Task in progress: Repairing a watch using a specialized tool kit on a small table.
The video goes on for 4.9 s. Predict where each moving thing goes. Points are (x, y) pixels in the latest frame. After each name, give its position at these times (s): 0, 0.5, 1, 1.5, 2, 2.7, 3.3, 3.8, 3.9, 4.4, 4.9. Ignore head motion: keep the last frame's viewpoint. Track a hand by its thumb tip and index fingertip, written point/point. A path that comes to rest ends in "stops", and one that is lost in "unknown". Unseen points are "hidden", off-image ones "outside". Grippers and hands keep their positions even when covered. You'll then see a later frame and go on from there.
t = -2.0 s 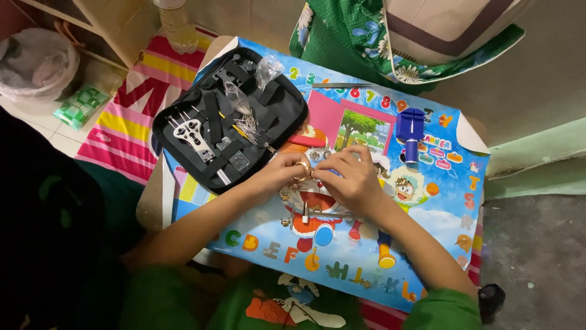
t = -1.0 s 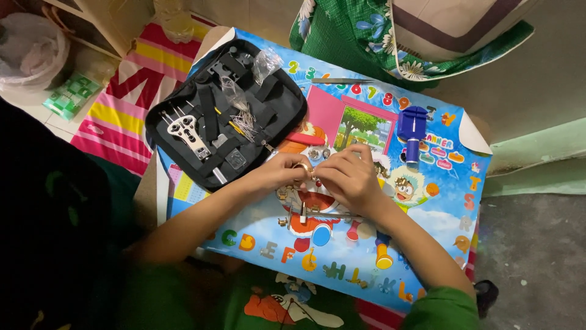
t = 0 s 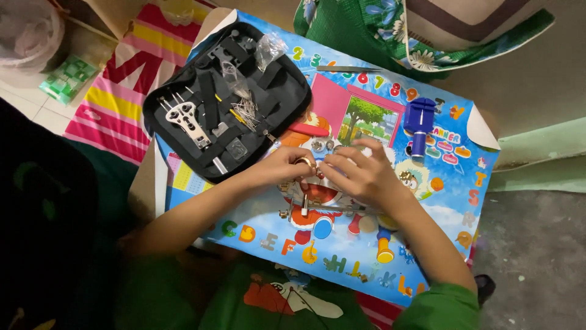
left hand: (308, 172)/(314, 174) (304, 173)/(312, 175) (305, 175)/(312, 177) (305, 175)/(309, 178) (306, 177)/(309, 180) (306, 179)/(311, 180) (310, 188)/(311, 184) (312, 185)/(310, 180) stops
right hand: (322, 164)/(327, 167) (359, 147)/(359, 149) (354, 141)/(354, 145) (334, 146)/(339, 147) (336, 142)/(340, 144) (342, 141)/(347, 143) (325, 170)/(328, 165) (325, 169)/(318, 169) (321, 170)/(316, 169) (317, 168)/(314, 166) (316, 165)/(313, 165)

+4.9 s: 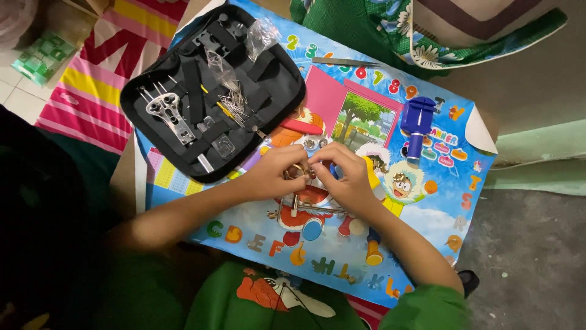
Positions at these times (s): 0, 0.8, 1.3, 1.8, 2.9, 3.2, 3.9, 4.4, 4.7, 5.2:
gold wristwatch with metal band: (297, 171) (296, 171) (297, 171) (296, 171) (295, 165) (298, 164) (300, 169) (307, 174) (303, 184) (307, 182)
left hand: (308, 180)/(301, 176) (308, 180)/(302, 176) (308, 180)/(302, 175) (308, 180)/(302, 175) (303, 177)/(302, 172) (300, 179)/(304, 170) (305, 178)/(310, 167) (307, 172)/(308, 174) (303, 182)/(306, 187) (306, 183)/(308, 185)
right hand: (312, 162)/(309, 162) (316, 159)/(312, 159) (311, 161)/(308, 160) (312, 162)/(309, 162) (306, 171)/(303, 162) (308, 168)/(306, 160) (311, 167)/(310, 168) (316, 172)/(313, 177) (312, 181)/(309, 186) (313, 188)/(311, 189)

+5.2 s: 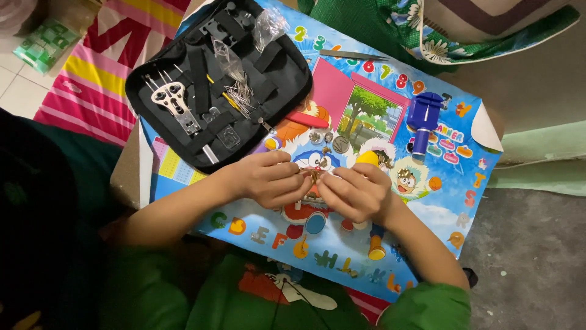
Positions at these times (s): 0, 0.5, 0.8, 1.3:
left hand: (312, 177)/(313, 179) (315, 179)/(310, 174) (313, 173)/(311, 169) (319, 166)/(315, 163)
right hand: (318, 182)/(316, 183) (318, 179)/(318, 176) (319, 176)/(318, 174) (326, 168)/(323, 167)

